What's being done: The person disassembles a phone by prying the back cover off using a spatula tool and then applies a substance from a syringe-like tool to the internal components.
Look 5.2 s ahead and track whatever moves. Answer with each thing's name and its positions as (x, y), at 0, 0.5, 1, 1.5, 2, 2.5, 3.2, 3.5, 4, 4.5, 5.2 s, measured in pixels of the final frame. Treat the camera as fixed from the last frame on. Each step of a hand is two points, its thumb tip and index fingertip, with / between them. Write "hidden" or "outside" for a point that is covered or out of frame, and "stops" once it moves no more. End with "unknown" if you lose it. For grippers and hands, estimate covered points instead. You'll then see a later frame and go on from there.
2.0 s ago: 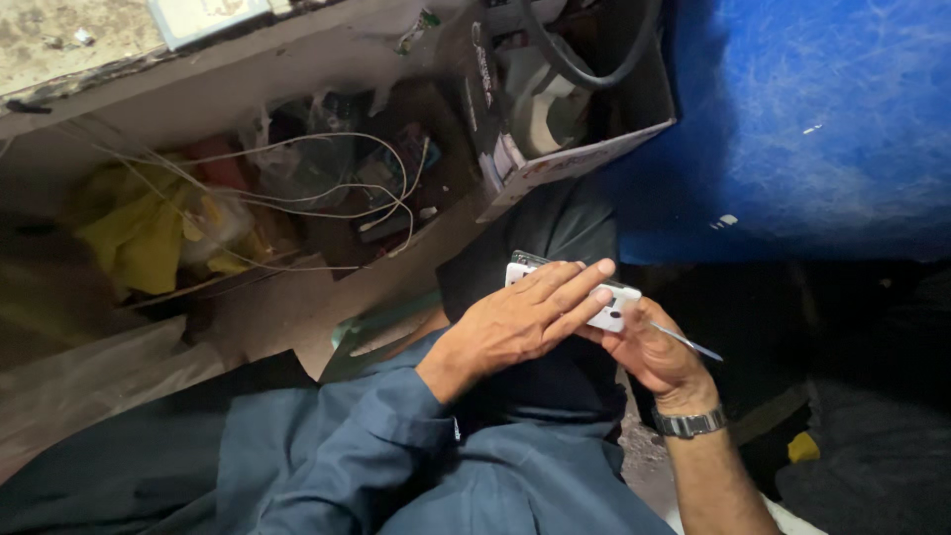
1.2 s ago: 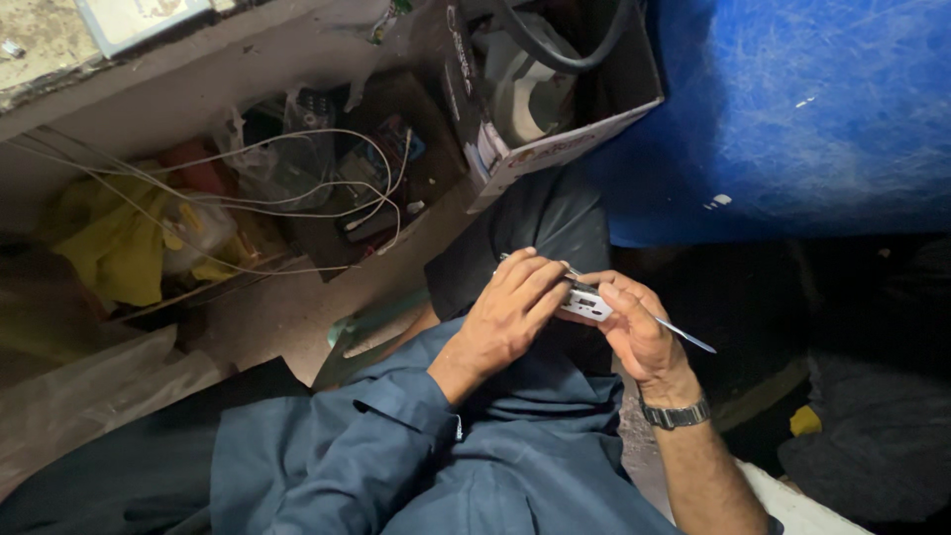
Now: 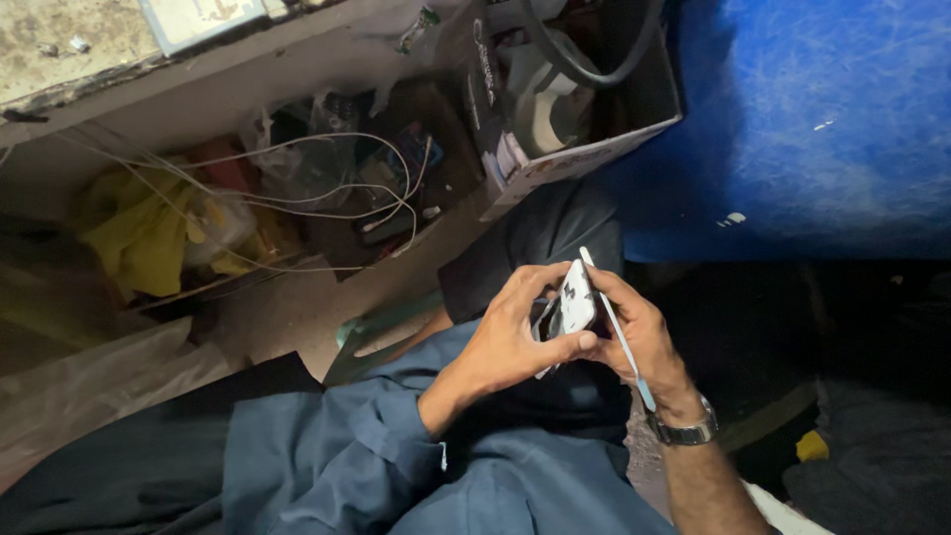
phone body with blue circuit board: (580, 315) (570, 320) (553, 309) (561, 306) (562, 310) (582, 312) (578, 316) (582, 318) (575, 310) (579, 333) (566, 325)
white phone back frame: (568, 312) (559, 317) (543, 305) (549, 311) (549, 314) (568, 318) (564, 320) (568, 323) (557, 312) (548, 332) (488, 313)
metal spatula tool: (617, 328) (616, 328) (642, 333) (699, 327) (693, 351) (712, 368) (714, 327) (707, 316) (652, 369) (658, 368) (676, 339)
left hand: (590, 344)/(570, 263) (580, 338)/(565, 275) (563, 328)/(539, 259) (568, 339)/(543, 262) (569, 335)/(543, 264) (587, 345)/(558, 273) (584, 344)/(553, 272) (589, 354)/(558, 276) (588, 336)/(550, 263) (579, 319)/(560, 266) (481, 269)/(524, 265)
right hand: (569, 347)/(574, 266) (571, 350)/(567, 271) (598, 323)/(595, 271) (612, 320)/(609, 305) (593, 326)/(593, 311) (609, 330)/(615, 316) (612, 322)/(609, 313) (620, 318)/(610, 315) (604, 334)/(602, 308) (595, 336)/(587, 308) (611, 307)/(590, 289)

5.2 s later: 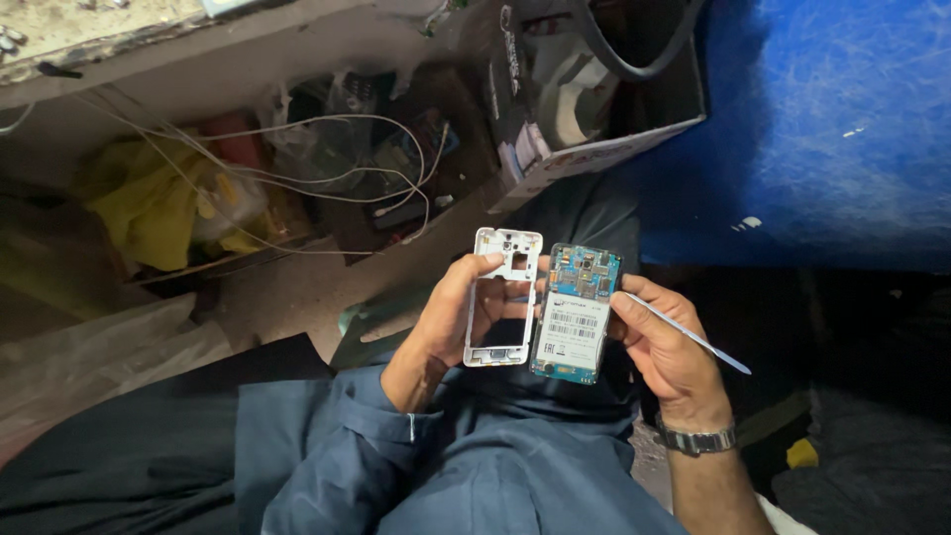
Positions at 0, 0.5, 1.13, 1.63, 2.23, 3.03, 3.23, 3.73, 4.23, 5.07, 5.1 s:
phone body with blue circuit board: (575, 314) (628, 329) (630, 302) (609, 287) (488, 259) (344, 281) (322, 296) (308, 286) (290, 275) (293, 294) (292, 295)
white phone back frame: (502, 297) (516, 302) outside outside outside stops
metal spatula tool: (684, 330) (749, 354) (723, 314) (686, 292) (612, 248) (635, 7) outside outside outside hidden hidden
left hand: (495, 255)/(535, 252) (510, 252)/(537, 243) outside outside (249, 62)/outside (334, 258)/(343, 231) (308, 278)/(318, 244) (311, 288)/(303, 235) (300, 290)/(284, 236) (257, 268)/(289, 234) (251, 268)/(286, 233)
right hand: (620, 297)/(600, 279) (678, 313)/(648, 293) (678, 293)/(658, 275) (651, 278)/(629, 262) (537, 224)/(504, 211) (537, 71)/(530, 111) outside/(519, 15) outside outside outside outside

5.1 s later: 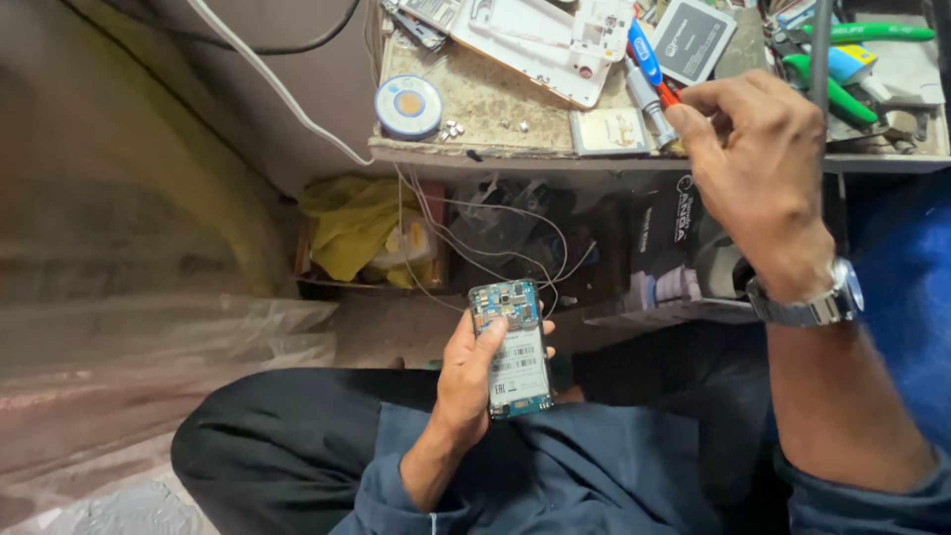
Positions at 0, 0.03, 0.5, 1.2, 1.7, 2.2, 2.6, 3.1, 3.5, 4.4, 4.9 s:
gray precision screwdriver: (649, 104) (646, 103) (650, 105) (629, 278) (523, 303) (572, 369) hidden hidden hidden (499, 104) (567, 109)
left hand: (498, 320)/(518, 300) (495, 319)/(517, 299) (474, 315)/(517, 294) (502, 326)/(504, 271) (494, 322)/(501, 270) (496, 330)/(501, 279) (490, 333)/(495, 281) (497, 326)/(500, 273) stops
right hand: (676, 114)/(688, 105) (668, 114)/(682, 105) (671, 119)/(695, 117) (679, 265)/(682, 268) (539, 295)/(553, 287) (572, 334)/(581, 320) (577, 427)/(588, 408) (542, 473)/(557, 454) (536, 415)/(553, 393) (484, 124)/(498, 120) (541, 132)/(552, 119)

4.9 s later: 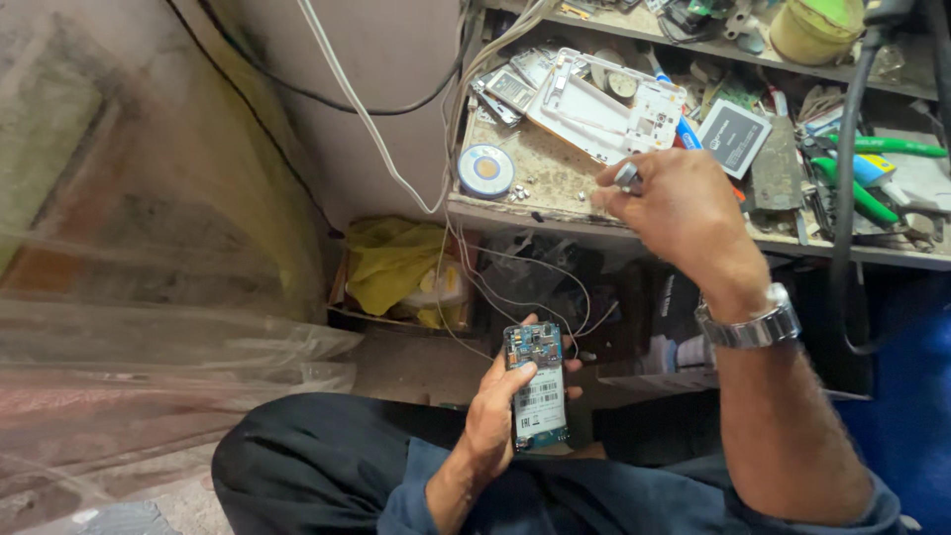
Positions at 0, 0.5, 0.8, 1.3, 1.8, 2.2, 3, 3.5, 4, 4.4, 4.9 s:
gray precision screwdriver: (626, 177) (580, 151) (608, 130) (670, 382) (608, 373) (588, 357) (593, 353) (590, 353) (587, 353) (576, 348) (574, 345)
right hand: (592, 191)/(602, 180) (555, 167)/(564, 159) (581, 131)/(583, 129) (687, 327)/(655, 353) (618, 378)/(627, 367) (580, 360)/(597, 351) (590, 353)/(604, 349) (584, 353)/(600, 349) (576, 349)/(589, 346) (574, 357)/(576, 336) (569, 360)/(569, 329)

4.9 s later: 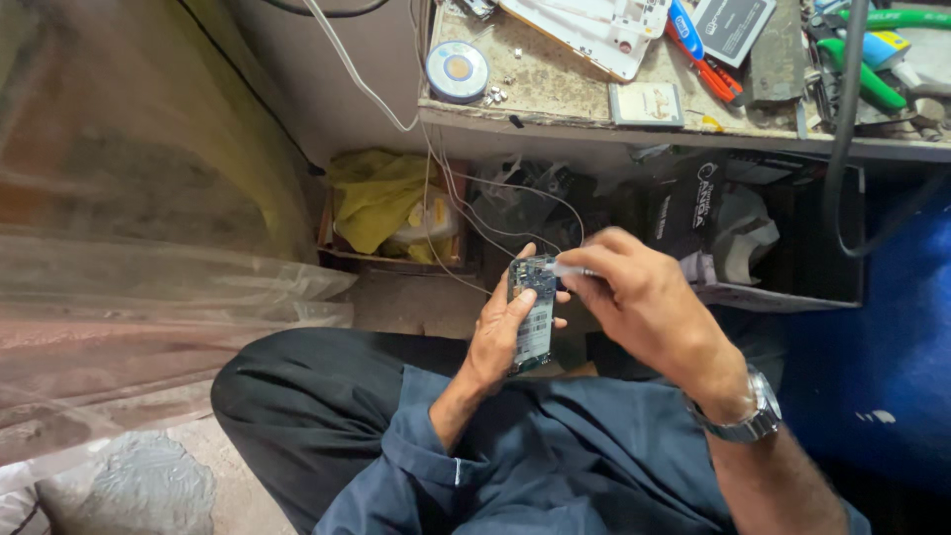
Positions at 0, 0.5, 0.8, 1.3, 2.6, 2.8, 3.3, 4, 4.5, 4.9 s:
gray precision screwdriver: (569, 269) (575, 268) (571, 268) (575, 268) (577, 265) (578, 265) (632, 217) (614, 106) (618, 109) (640, 139)
right hand: (565, 286)/(564, 253) (569, 287)/(567, 250) (570, 281)/(564, 251) (566, 282)/(564, 254) (575, 288)/(564, 275) (579, 290)/(568, 275) (622, 233)/(625, 206) (613, 120)/(594, 84) (619, 122)/(589, 79) (640, 157)/(626, 119)

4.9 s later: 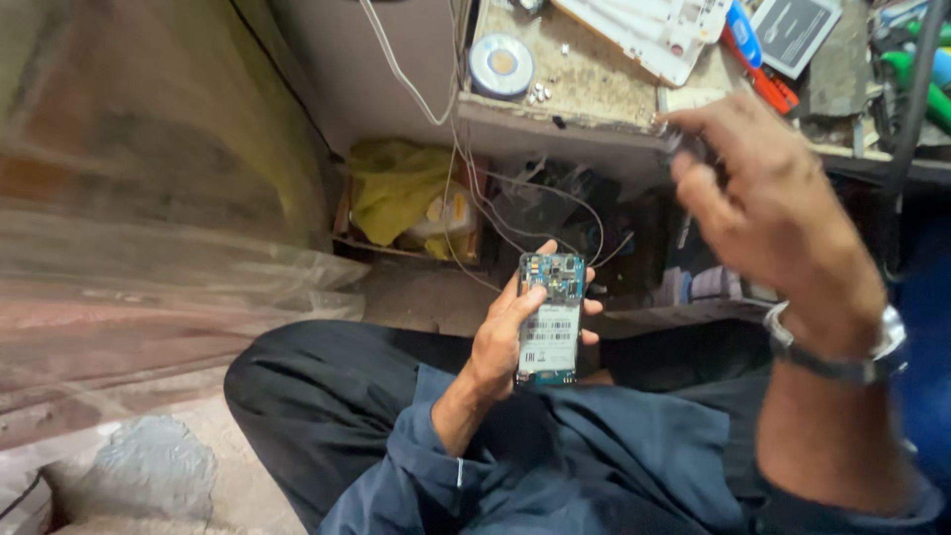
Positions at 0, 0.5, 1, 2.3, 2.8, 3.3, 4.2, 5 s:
gray precision screwdriver: (681, 144) (606, 284) (583, 282) (646, 280) (634, 282) (787, 139) (770, 90) (770, 90)
left hand: (539, 288)/(553, 244) (541, 290)/(558, 247) (545, 294)/(559, 248) (536, 302)/(558, 243) (539, 315)/(557, 247) (543, 301)/(567, 263) (542, 302)/(562, 257) (540, 296)/(554, 251)
right hand: (679, 163)/(668, 123) (576, 283)/(580, 266) (558, 284)/(556, 266) (614, 288)/(610, 270) (597, 291)/(593, 275) (753, 156)/(780, 126) (833, 122)/(844, 110) (563, 301)/(559, 283)

